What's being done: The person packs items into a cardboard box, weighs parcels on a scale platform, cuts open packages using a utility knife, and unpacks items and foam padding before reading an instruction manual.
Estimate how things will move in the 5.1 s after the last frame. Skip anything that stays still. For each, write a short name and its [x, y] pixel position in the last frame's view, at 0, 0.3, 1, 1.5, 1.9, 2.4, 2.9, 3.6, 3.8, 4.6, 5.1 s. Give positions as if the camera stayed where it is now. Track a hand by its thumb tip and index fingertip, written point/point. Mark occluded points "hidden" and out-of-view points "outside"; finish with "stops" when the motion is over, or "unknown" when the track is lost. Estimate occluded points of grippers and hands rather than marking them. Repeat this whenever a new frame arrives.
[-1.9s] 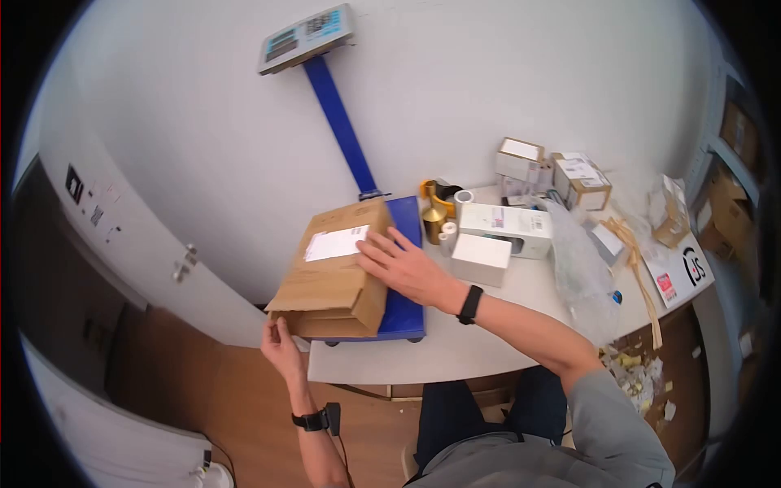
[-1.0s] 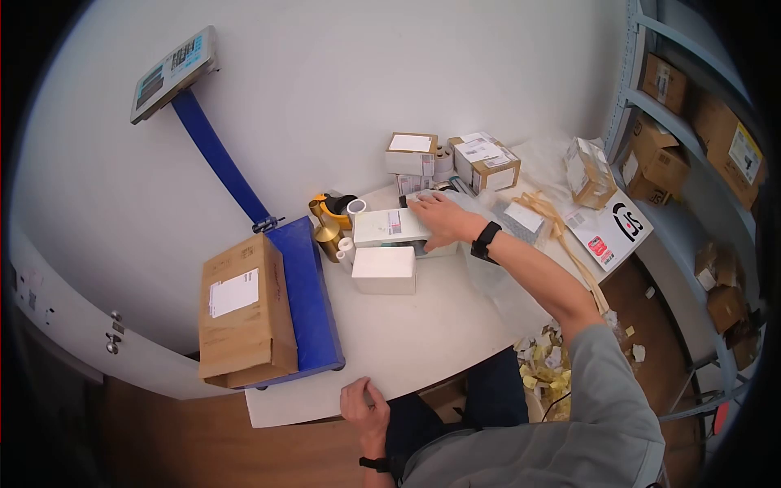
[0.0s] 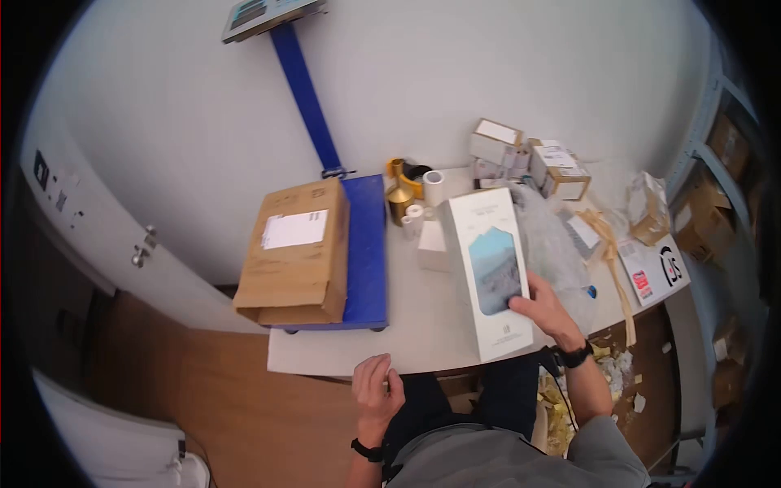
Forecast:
brown cardboard box with white labels: [294, 254] [294, 254] [314, 260] [314, 271] stops
tall white product box with mountain picture: [488, 273] [461, 322] [422, 352] [421, 321] [417, 351] [415, 327] [508, 310] [496, 145] [468, 167] [463, 174] [467, 177]
left hand: [381, 368]/[377, 358] [253, 316]/[239, 286] [306, 312]/[296, 313] [321, 309]/[317, 305] [310, 308]/[304, 308] [311, 309]/[308, 307] [313, 321]/[307, 313] [327, 359]/[290, 345] [329, 364]/[292, 351] [334, 363]/[307, 351] [352, 379]/[329, 368]
right hand: [505, 303]/[497, 267] [495, 358]/[494, 304] [468, 390]/[468, 337] [433, 372]/[447, 323] [451, 361]/[442, 334] [456, 322]/[432, 319] [548, 354]/[523, 320] [495, 195]/[513, 166] [474, 217]/[486, 185] [483, 211]/[494, 174] [544, 295]/[566, 254]

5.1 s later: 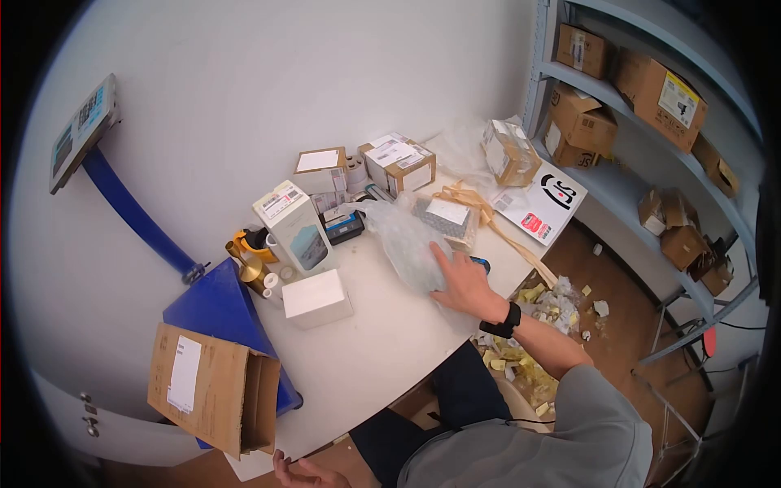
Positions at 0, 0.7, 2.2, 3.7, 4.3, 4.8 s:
brown cardboard box with white labels: [214, 389] [214, 389] [315, 393] [325, 361] stops
bubble wrap with green and pink item inside: [412, 250] [418, 240] [420, 296] [452, 362] [474, 350] [459, 316]
left hand: [300, 463]/[276, 463] [302, 461]/[270, 463] [241, 426]/[246, 426] [456, 363]/[444, 343] [445, 387]/[454, 371] [463, 363]/[470, 348]
right hand: [434, 296]/[435, 246] [459, 273]/[461, 234] [437, 320]/[430, 272] [479, 384]/[491, 326] [527, 284]/[516, 281] [463, 200]/[454, 196]

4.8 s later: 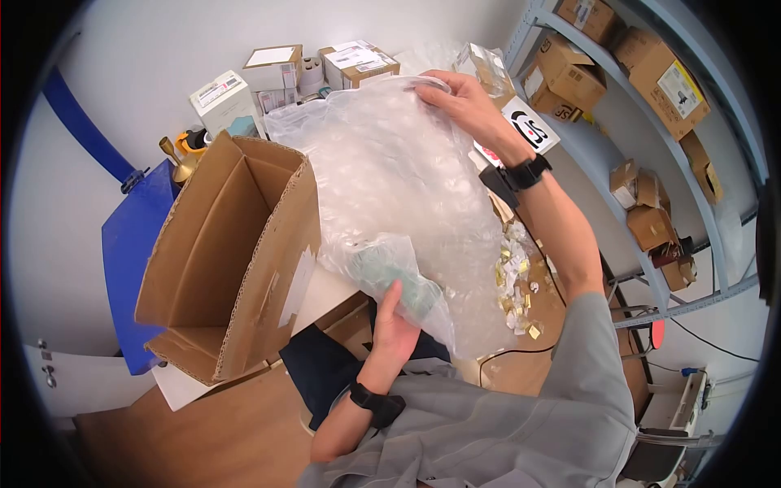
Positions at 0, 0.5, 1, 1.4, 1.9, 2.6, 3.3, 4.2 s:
bubble wrap with green and pink item inside: [397, 226] [401, 219] [393, 200] [410, 201] [400, 200] [417, 207] [420, 202] [403, 192]
left hand: [398, 283]/[408, 269] [415, 255]/[413, 249] [414, 285]/[381, 259] [404, 252]/[383, 198] [406, 251]/[372, 204] [415, 271]/[413, 222] [426, 227]/[416, 198] [413, 226]/[393, 203]
right hand: [417, 94]/[409, 91] [418, 313]/[406, 268] [430, 256]/[413, 237] [447, 239]/[474, 204] [442, 236]/[465, 199] [470, 238]/[454, 229] [478, 215]/[474, 206] [450, 244]/[439, 207]

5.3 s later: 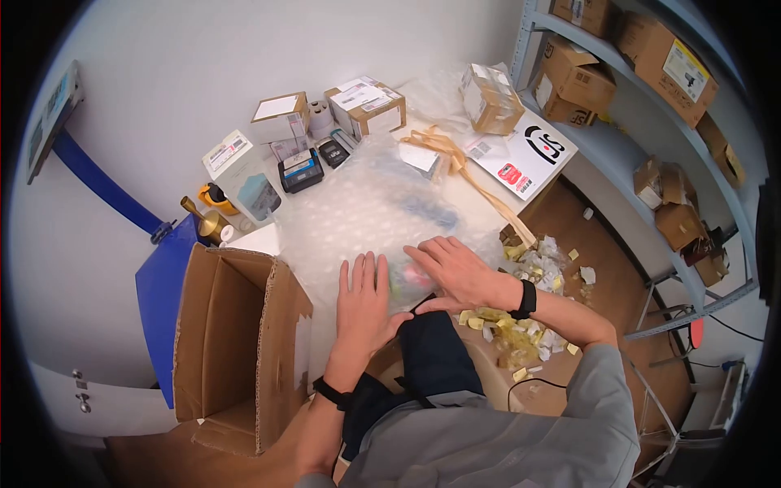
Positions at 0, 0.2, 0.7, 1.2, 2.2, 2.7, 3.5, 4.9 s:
bubble wrap with green and pink item inside: [384, 244] [387, 241] [391, 242] [383, 240] [384, 243] [383, 255] [383, 248] [365, 246]
blue and black utility knife: [428, 212] [428, 212] [428, 212] [428, 212] [432, 187] stops
left hand: [405, 314]/[386, 256] [414, 305]/[406, 253] [411, 300]/[423, 258] [413, 304]/[423, 258] [416, 299]/[413, 261] [389, 320]/[379, 260] [402, 286]/[365, 234] [394, 247]/[370, 223]
right hand: [422, 303]/[411, 251] [432, 227]/[447, 196] [449, 219]/[456, 210] [426, 205]/[431, 199] [448, 193]/[462, 183] [435, 288]/[421, 249] [427, 252]/[420, 237] [416, 275]/[390, 226]

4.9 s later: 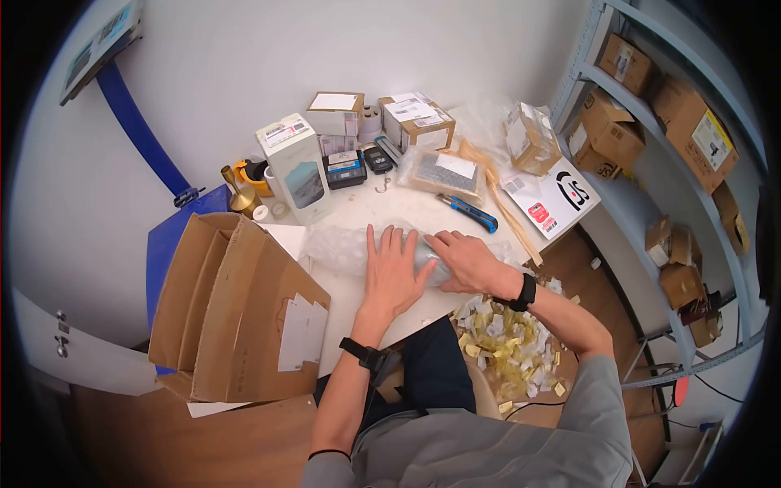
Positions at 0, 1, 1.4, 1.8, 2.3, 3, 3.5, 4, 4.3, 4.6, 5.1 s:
brown cardboard box with white labels: [238, 312] [238, 312] [238, 312] [238, 312] [294, 322] [268, 320] [276, 294] [267, 290] [271, 303] [268, 303] [261, 308]
bubble wrap with green and pink item inside: [403, 254] [438, 291] [236, 306] [181, 303] [186, 324] [221, 210] [193, 310] [195, 345] [210, 321] [184, 337] [226, 363]
left hand: [431, 259]/[413, 233] [400, 307]/[376, 253] [256, 365]/[98, 303] [209, 351]/[161, 302] [237, 371]/[174, 309] [221, 377]/[203, 342] [219, 382]/[211, 350] [213, 377]/[221, 336] [189, 383]/[196, 369] [175, 386]/[185, 370] [210, 395]/[217, 377]
right hand: [443, 290]/[429, 240] [489, 327]/[455, 274] [441, 272]/[286, 186] [196, 259]/[165, 232] [162, 262]/[147, 267] [242, 315]/[237, 306] [182, 325]/[153, 212] [209, 389]/[164, 334] [211, 360]/[199, 318] [180, 346]/[183, 307] [226, 391]/[223, 348]

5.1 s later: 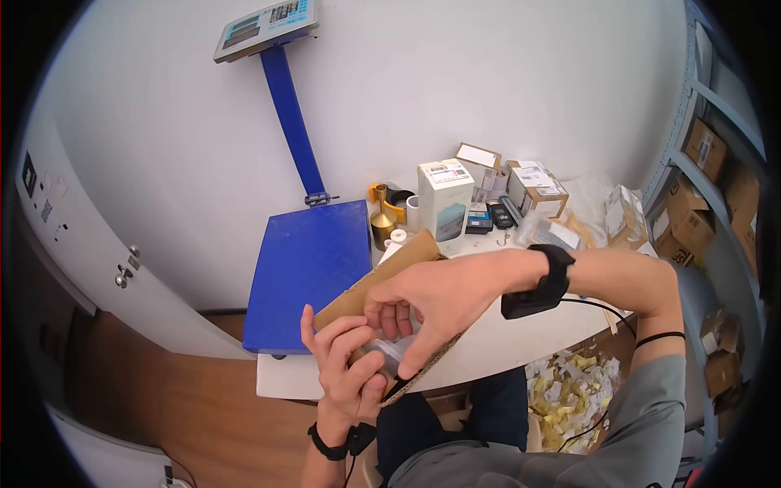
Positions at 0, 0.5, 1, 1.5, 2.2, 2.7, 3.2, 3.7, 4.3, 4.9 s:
brown cardboard box with white labels: [381, 317] [389, 315] [401, 315] [404, 327] [404, 330] [322, 300] [287, 279] [293, 265] [285, 267] [285, 267]
bubble wrap with green and pink item inside: [393, 348] [413, 328] [413, 328] [413, 328] hidden hidden hidden hidden hidden hidden
left hand: [378, 371]/[378, 359] [373, 388]/[392, 356] [403, 416]/[403, 348] [371, 353]/[301, 304] [387, 371]/[374, 329] [232, 282]/[238, 276] [214, 294]/[228, 295] [226, 293]/[242, 298] [212, 366]/[201, 351] outside
right hand: [403, 369]/[389, 335] [449, 327]/[408, 309] [464, 316]/[451, 303] [442, 273]/[425, 255] [466, 289]/[447, 279] [392, 210]/[367, 205] [338, 331]/[344, 288] [378, 301]/[381, 271] [554, 371]/[553, 358] [526, 458]/[542, 445]

